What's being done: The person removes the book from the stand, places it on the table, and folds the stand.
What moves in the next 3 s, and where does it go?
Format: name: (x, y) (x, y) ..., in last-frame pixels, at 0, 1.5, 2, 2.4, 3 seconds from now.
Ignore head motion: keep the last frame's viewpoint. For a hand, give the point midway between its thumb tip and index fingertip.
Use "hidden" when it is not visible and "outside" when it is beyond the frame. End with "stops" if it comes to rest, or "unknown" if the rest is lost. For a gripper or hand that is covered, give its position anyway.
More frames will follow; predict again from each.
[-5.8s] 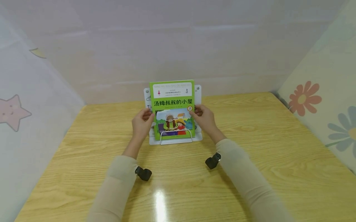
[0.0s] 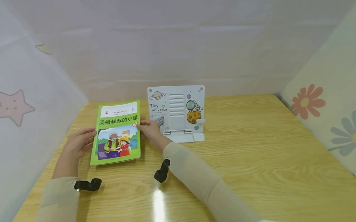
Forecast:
left hand: (98, 130) (102, 136) (102, 135) (100, 133) (102, 120)
right hand: (139, 123) (140, 133) (141, 134) (141, 134) (146, 127)

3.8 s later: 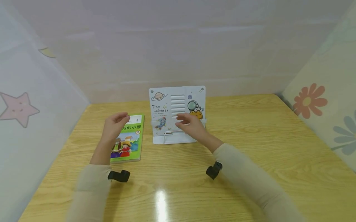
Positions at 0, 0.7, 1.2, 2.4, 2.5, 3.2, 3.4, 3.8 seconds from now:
left hand: (131, 115) (149, 115) (155, 117) (163, 121) (163, 121) (164, 125) (165, 126) (167, 129)
right hand: (180, 119) (208, 114) (207, 116) (201, 119) (202, 119) (203, 117) stops

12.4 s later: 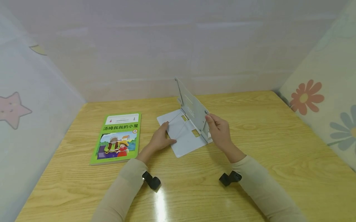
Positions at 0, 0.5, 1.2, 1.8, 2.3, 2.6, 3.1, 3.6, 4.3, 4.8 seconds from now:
white folding book stand: (190, 122) (191, 121) (191, 122) (190, 122) (187, 123) (185, 123) (182, 123) (180, 124) (177, 127) (176, 131)
left hand: (175, 131) (176, 131) (176, 132) (176, 132) (175, 132) (175, 129) (170, 107) (168, 108) (159, 120) (156, 129)
right hand: (209, 118) (215, 115) (216, 116) (211, 116) (203, 119) (198, 121) (192, 124) (184, 133) (174, 144) (170, 152)

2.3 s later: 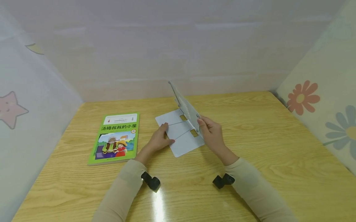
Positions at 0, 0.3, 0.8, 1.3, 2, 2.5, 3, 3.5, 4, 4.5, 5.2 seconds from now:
white folding book stand: (186, 123) (184, 123) (181, 123) (179, 124) (176, 127) (175, 131) (174, 133) stops
left hand: (174, 132) (173, 128) (169, 107) (166, 108) (157, 120) (155, 129) (154, 137) stops
right hand: (201, 119) (197, 120) (190, 124) (182, 132) (172, 143) (169, 151) (167, 156) (169, 157) (187, 135) (207, 134) (204, 138)

